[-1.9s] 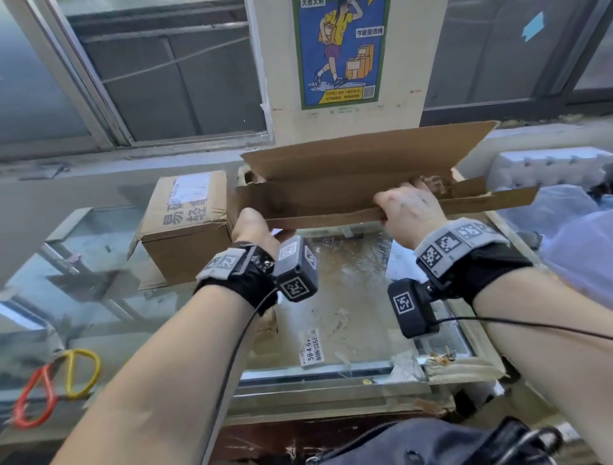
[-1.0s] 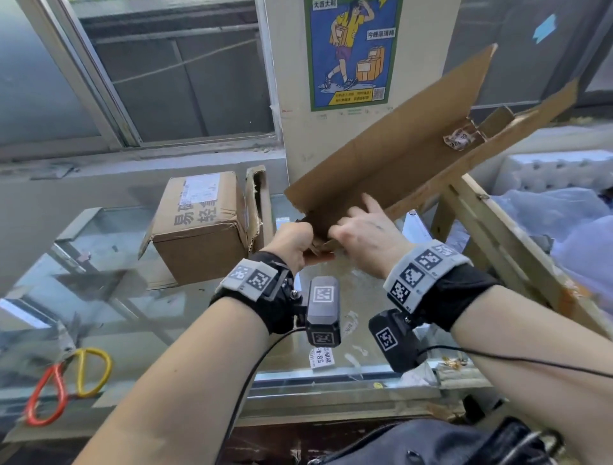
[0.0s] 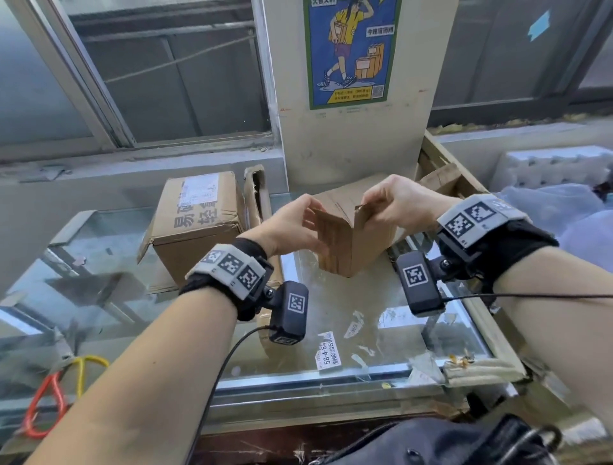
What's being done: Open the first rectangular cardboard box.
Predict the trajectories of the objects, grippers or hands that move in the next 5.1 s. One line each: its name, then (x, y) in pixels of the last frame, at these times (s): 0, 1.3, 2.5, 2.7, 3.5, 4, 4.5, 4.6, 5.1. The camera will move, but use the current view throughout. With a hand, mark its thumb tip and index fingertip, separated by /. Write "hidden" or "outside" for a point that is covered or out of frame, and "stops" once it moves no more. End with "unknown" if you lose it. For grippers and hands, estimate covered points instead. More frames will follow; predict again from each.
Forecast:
wide rectangular cardboard box with shipping label: (366, 219) (343, 213) (382, 175) (378, 176) (387, 195) (395, 200) (392, 209) (392, 212) (404, 217)
left hand: (329, 250)/(326, 214) (306, 260)/(323, 246) (389, 192)/(394, 200) (398, 188)/(402, 184) (402, 212)/(401, 217) (407, 243)/(400, 236) (402, 255)/(400, 253) (405, 255)/(398, 259) (394, 276)/(392, 258)
right hand: (367, 228)/(356, 225) (381, 232)/(380, 236) (400, 216)/(408, 222) (409, 221)/(411, 221) (409, 207)/(413, 226) (401, 216)/(408, 238) (392, 238)/(408, 258) (391, 245)/(407, 262) (381, 248)/(394, 272)

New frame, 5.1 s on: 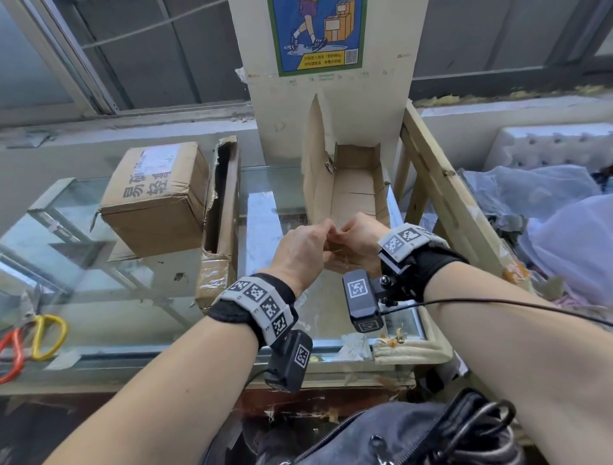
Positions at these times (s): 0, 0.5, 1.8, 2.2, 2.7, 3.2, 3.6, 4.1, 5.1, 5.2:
wide rectangular cardboard box with shipping label: (347, 195) (343, 202) (352, 203) (356, 202) (360, 198) (359, 199) (362, 198) (356, 195) (329, 199) (323, 202)
left hand: (331, 255)/(332, 237) (331, 257)/(334, 259) (324, 260)/(327, 261) (324, 259)/(325, 245) (326, 245)/(326, 251) (331, 252)/(333, 233) (328, 255)/(332, 256) (314, 249)/(319, 248) (294, 249)/(280, 244) (300, 245)/(290, 246)
right hand: (321, 226)/(337, 251) (332, 239)/(340, 257) (329, 247)/(342, 258) (329, 238)/(337, 246) (330, 225)/(342, 242) (337, 229)/(339, 225) (340, 223)/(346, 211) (334, 218)/(338, 206) (320, 259)/(314, 260) (326, 254)/(315, 264)

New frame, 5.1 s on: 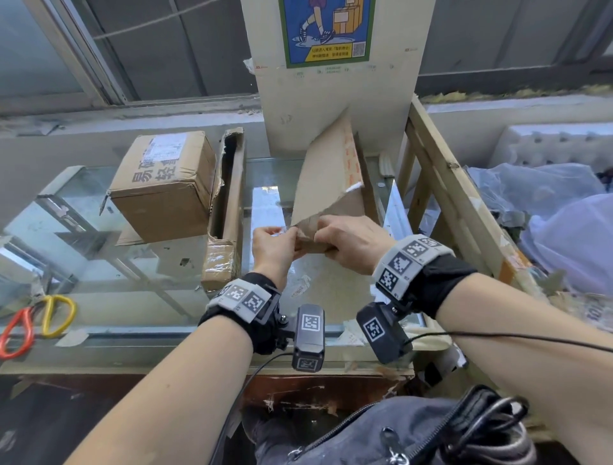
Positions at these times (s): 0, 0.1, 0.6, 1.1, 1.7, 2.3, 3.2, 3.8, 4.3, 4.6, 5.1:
wide rectangular cardboard box with shipping label: (333, 187) (328, 190) (322, 195) (319, 199) (324, 194) (322, 186) (349, 142) (350, 153) (362, 125) (351, 195) (344, 238)
left hand: (298, 235)/(284, 230) (304, 232)/(294, 233) (307, 237)/(308, 237) (309, 255)/(316, 251) (315, 189)/(334, 218) (324, 229)/(316, 229) (324, 172)/(323, 171) (318, 135)/(319, 133) (343, 137)/(346, 137) (341, 200)/(347, 204) (305, 245)/(328, 242)
right hand: (323, 245)/(318, 246) (329, 240)/(318, 250) (333, 260)/(334, 262) (336, 281)/(333, 225) (337, 271)/(313, 240) (363, 199)/(372, 208) (376, 168)/(377, 170) (379, 173)/(381, 176) (466, 101)/(464, 90) (473, 151)/(468, 143) (374, 250)/(365, 221)

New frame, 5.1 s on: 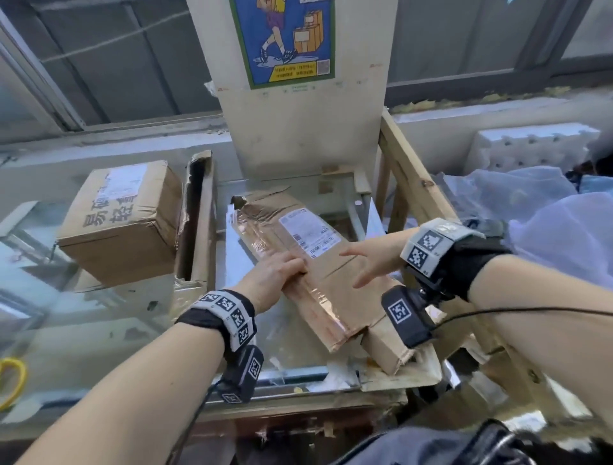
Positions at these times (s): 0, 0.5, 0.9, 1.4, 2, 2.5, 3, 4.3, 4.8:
wide rectangular cardboard box with shipping label: (321, 268) (308, 269) (327, 267) (330, 265) (334, 273) (327, 275) (331, 283) (318, 264) (319, 260)
left hand: (281, 279)/(304, 274) (320, 305)/(309, 254) (306, 299)/(324, 248) (294, 264)/(298, 212) (303, 247)/(311, 197) (296, 175)/(285, 184) (294, 184)/(294, 160) (307, 302)/(300, 238) (305, 326)/(301, 254)
right hand: (352, 283)/(341, 250) (336, 297)/(338, 275) (337, 270)/(318, 232) (305, 264)/(311, 215) (304, 230)/(303, 186) (301, 240)/(303, 188) (300, 230)/(296, 193) (328, 291)/(315, 243) (335, 325)/(305, 256)

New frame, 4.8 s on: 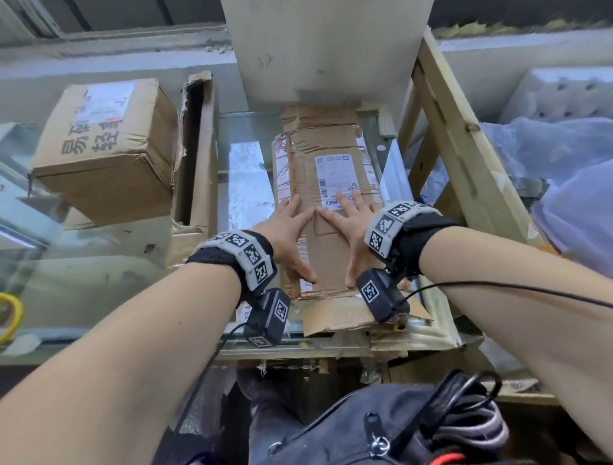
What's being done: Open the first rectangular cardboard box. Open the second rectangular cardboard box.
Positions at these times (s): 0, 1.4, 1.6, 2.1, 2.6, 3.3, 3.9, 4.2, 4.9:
wide rectangular cardboard box with shipping label: (333, 211) (303, 243) stops
long narrow taped cardboard box: (194, 168) (194, 168) (208, 157) (243, 160) (255, 158) (258, 157) (261, 150) (265, 153) (292, 102)
left hand: (315, 282)/(314, 203) (316, 245)/(300, 213) (240, 228)/(207, 195) (224, 221)/(222, 223) (193, 185)/(222, 209) (247, 259)/(219, 209) (227, 230)/(214, 191) (201, 161)/(220, 198) (237, 219)/(217, 184)
right hand: (347, 283)/(319, 206) (333, 271)/(327, 235) (313, 233)/(318, 198) (265, 193)/(282, 184) (211, 196)/(219, 199) (252, 200)/(251, 188) (231, 195)/(227, 183) (250, 229)/(254, 196) (265, 147)/(312, 132)

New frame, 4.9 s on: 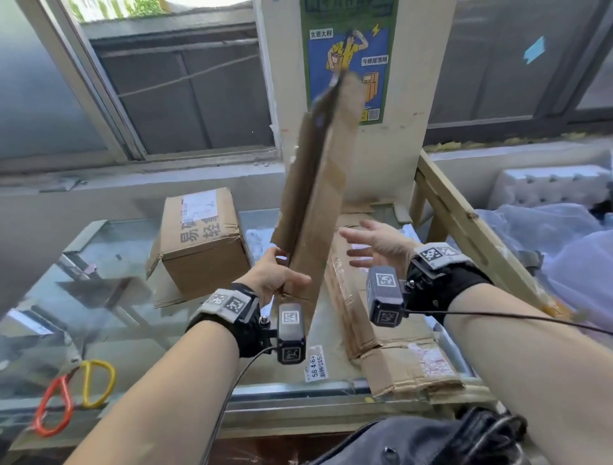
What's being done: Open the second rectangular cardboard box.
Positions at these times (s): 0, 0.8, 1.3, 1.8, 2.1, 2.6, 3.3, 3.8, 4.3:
long narrow taped cardboard box: (316, 197) (342, 232) (296, 259) (275, 274) (271, 279) (270, 270) (268, 287) (276, 281) (283, 286)
left hand: (313, 284)/(290, 260) (322, 270)/(305, 221) (296, 272)/(299, 243) (356, 284)/(333, 243) (389, 271)/(371, 265) (382, 267)/(369, 250) (387, 257)/(367, 236) (398, 262)/(392, 252) (407, 271)/(414, 261)
right hand: (338, 233)/(360, 222) (354, 220)/(362, 228) (380, 216)/(395, 190) (373, 209)/(374, 230) (374, 209)/(370, 228) (374, 229)/(364, 238) (383, 239)/(382, 255) (423, 233)/(398, 250) (444, 277)/(438, 278)

